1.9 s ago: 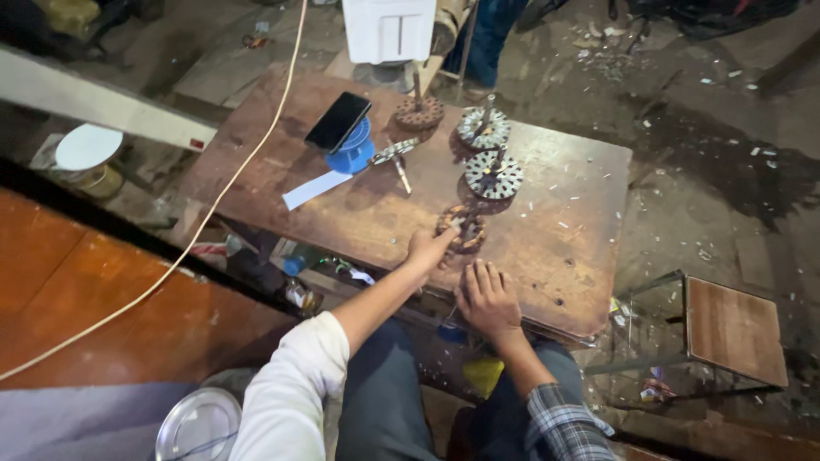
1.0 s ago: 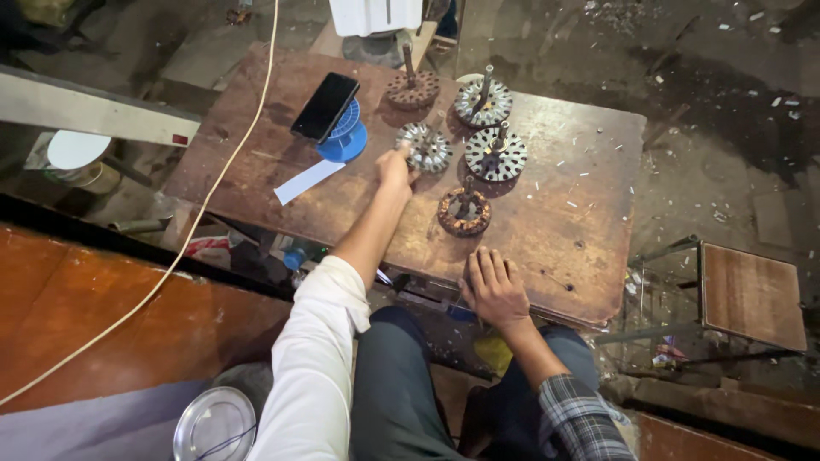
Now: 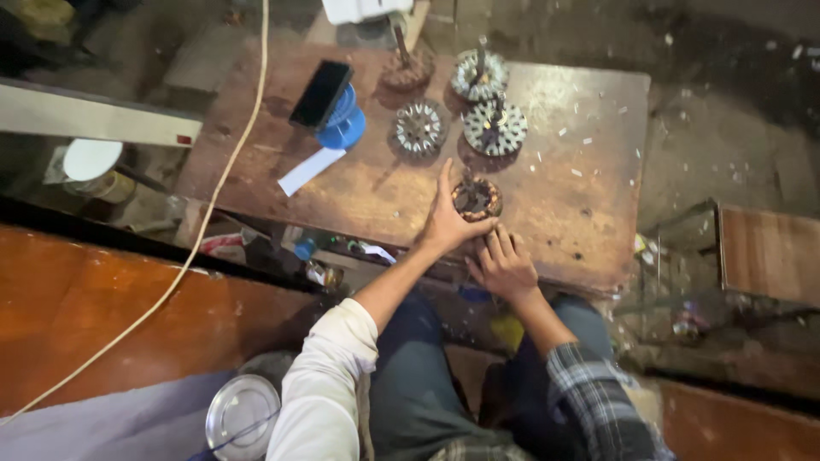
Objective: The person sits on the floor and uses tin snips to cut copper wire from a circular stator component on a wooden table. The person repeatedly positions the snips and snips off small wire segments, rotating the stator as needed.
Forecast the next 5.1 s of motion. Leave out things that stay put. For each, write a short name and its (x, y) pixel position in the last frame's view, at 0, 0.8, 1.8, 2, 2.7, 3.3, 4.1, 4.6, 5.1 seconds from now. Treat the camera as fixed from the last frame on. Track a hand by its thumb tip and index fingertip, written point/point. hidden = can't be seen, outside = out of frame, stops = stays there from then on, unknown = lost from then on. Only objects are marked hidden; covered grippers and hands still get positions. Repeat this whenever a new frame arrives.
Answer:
copper-wound stator: (475, 200) (498, 217) (494, 245) (496, 242) (493, 209) (504, 199) (508, 197) (510, 219) (510, 219)
left hand: (493, 220)/(443, 157) (467, 208)/(506, 195) (469, 228)/(509, 222) (471, 224)/(516, 220) (514, 231)/(476, 168) (521, 222)/(471, 172) (518, 221)/(472, 180) (373, 275)/(363, 273) (389, 233)/(373, 228)
right hand: (468, 257)/(480, 230) (472, 257)/(474, 228) (451, 352)/(459, 340) (448, 346)/(453, 331) (444, 357)/(451, 341) (464, 362)/(467, 336) (476, 364)/(479, 345) (473, 362)/(475, 345) (490, 388)/(484, 369)

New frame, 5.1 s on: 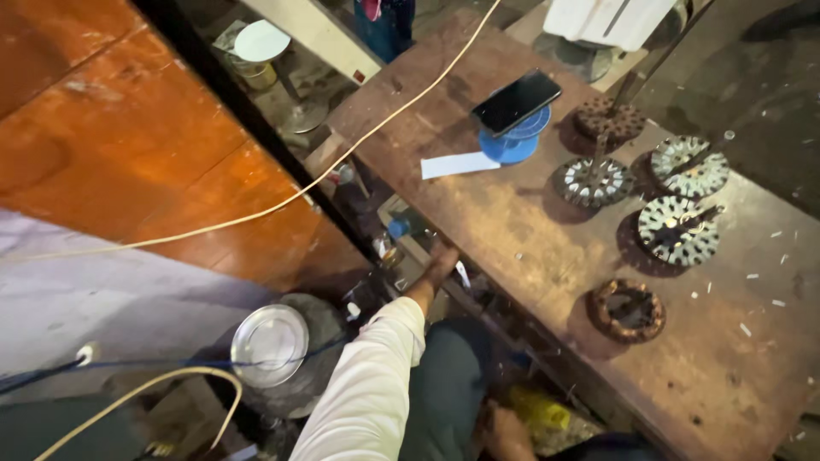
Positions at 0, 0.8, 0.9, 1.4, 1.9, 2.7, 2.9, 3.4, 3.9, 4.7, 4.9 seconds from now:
tin snips: (463, 274) hidden hidden hidden (483, 286) (558, 444) (612, 446) outside outside (510, 455) (509, 453)
left hand: (470, 232)/(456, 217) (482, 235)/(472, 231) (483, 235)/(473, 232) (485, 229)/(479, 234) (475, 259)/(469, 264) outside/(525, 453) outside/(515, 421) outside/(506, 447) (494, 455)/(515, 446) (490, 438)/(504, 438) (492, 448)/(511, 434)
right hand: (478, 425)/(481, 403) (476, 428)/(483, 398) (473, 423)/(480, 393) (474, 417)/(481, 398) (466, 388)/(474, 377) (530, 433)/(549, 410) outside/(569, 440) outside outside outside outside/(468, 459)

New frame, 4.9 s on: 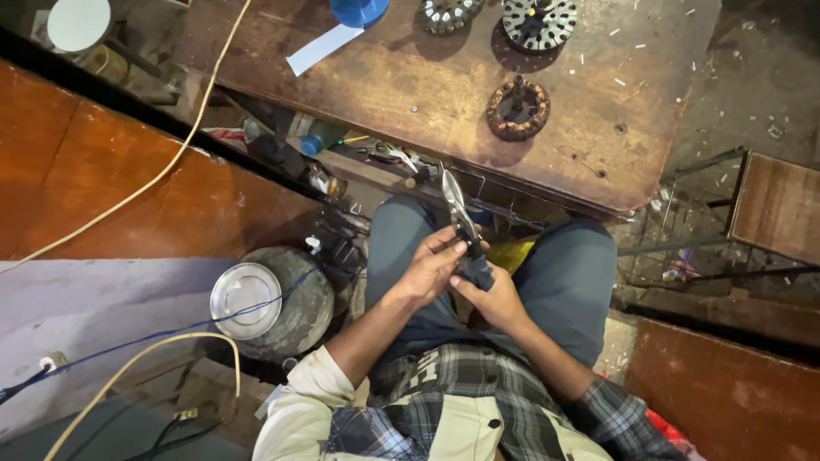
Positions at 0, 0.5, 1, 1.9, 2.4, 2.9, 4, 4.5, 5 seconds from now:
copper-wound stator: (518, 110) (518, 110) (518, 110) (510, 137) (510, 137) (511, 136) (511, 144) stops
tin snips: (463, 224) (473, 229) (500, 221) (497, 219) (496, 215) (505, 206) (493, 229) (501, 222) (494, 225)
left hand: (463, 244)/(477, 230) (473, 245)/(482, 234) (499, 242)/(491, 220) (539, 120)/(534, 115) (540, 123)/(536, 121) (538, 121)/(532, 122) (538, 125)/(540, 129) (538, 133)/(539, 133) (539, 135)/(538, 136)
right hand: (456, 283)/(458, 275) (458, 277)/(461, 278) (476, 283)/(471, 276) (475, 284)/(470, 253) (477, 278)/(475, 258) (496, 274)/(494, 248) (491, 296)/(469, 260) (505, 288)/(470, 252) (492, 283)/(465, 260)

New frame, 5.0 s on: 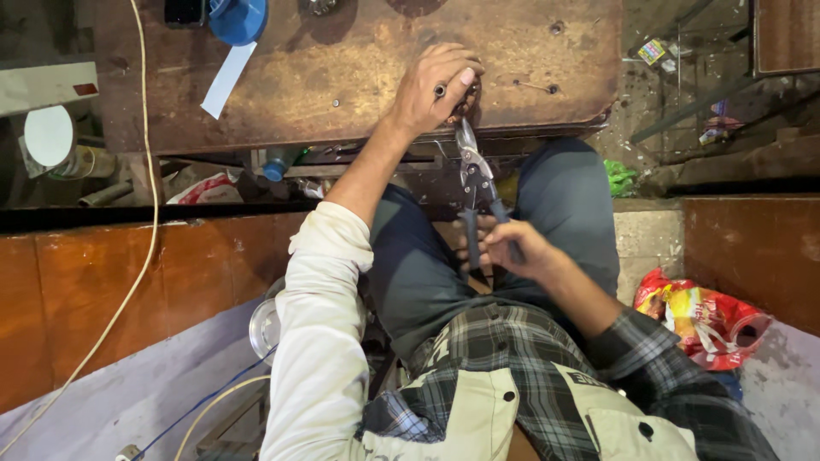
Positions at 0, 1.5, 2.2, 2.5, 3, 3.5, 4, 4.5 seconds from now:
tin snips: (475, 179) (473, 177) (461, 168) (460, 172) (455, 172) (456, 173) (454, 167) (457, 162)
left hand: (469, 73)/(475, 70) (465, 73)/(471, 73) (460, 65)/(466, 48) (444, 62)/(448, 51) stops
right hand: (492, 240)/(461, 225) (487, 228)/(462, 225) (460, 225)/(460, 223) (473, 235)/(446, 225) (467, 235)/(440, 223) (470, 238)/(439, 225) (466, 227)/(441, 220) (459, 217)/(463, 217)

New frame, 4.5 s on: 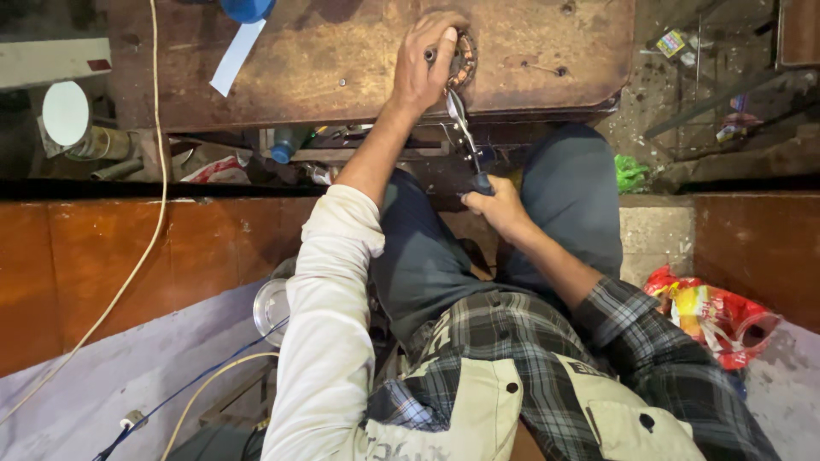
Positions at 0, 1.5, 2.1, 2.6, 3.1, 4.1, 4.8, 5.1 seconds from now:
copper-wound stator: (452, 58) (454, 54) (455, 54) (456, 56) (458, 57) (453, 46) (455, 42) (456, 39)
left hand: (453, 29)/(462, 24) (448, 25)/(455, 12) (452, 27)/(458, 15) (458, 31)/(463, 17) (464, 37)/(462, 13) (474, 76)/(456, 73) (475, 76)/(461, 59) (473, 73)/(465, 66)
right hand: (467, 196)/(470, 196) (473, 211)/(437, 195) (468, 213)/(431, 198) (470, 202)/(433, 196) (473, 196)/(441, 199) (470, 198)/(441, 197) (463, 197)/(451, 201) (448, 200)/(458, 209)

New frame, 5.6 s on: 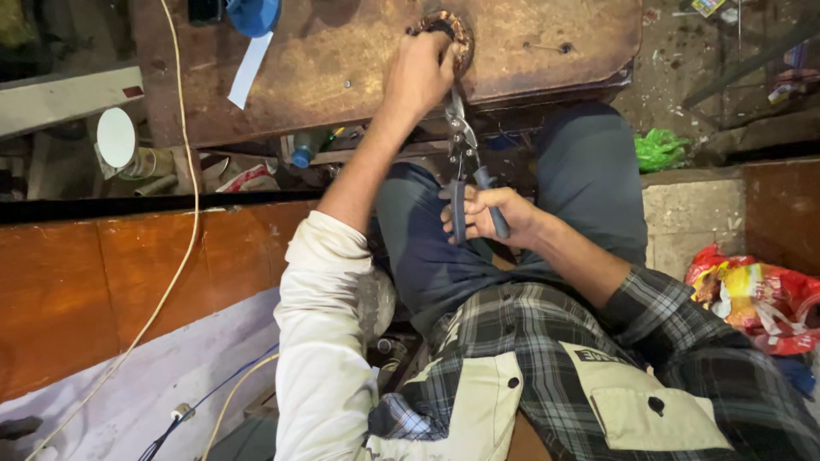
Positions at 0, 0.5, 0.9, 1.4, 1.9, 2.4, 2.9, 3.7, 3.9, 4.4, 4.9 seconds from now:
tin snips: (463, 143) (464, 136) (468, 139) (467, 139) (469, 139) (471, 141) (469, 142) (474, 129) stops
left hand: (456, 48)/(447, 54) (450, 56)/(449, 57) (439, 71)/(456, 58) (436, 78)/(456, 61) (451, 81)/(456, 75) (466, 70)/(453, 76) (459, 67)/(452, 66) (466, 54)/(461, 55) (464, 55)/(453, 58) (455, 64)/(453, 55) (458, 64)/(449, 56)
right hand: (476, 207)/(442, 196) (477, 201)/(438, 189) (481, 205)/(440, 192) (482, 196)/(442, 191) (468, 196)/(460, 199) (472, 192)/(462, 196) (484, 193)/(450, 195) (465, 186)/(471, 190) (465, 187)/(457, 187) (488, 182)/(463, 186) (492, 184)/(461, 189)

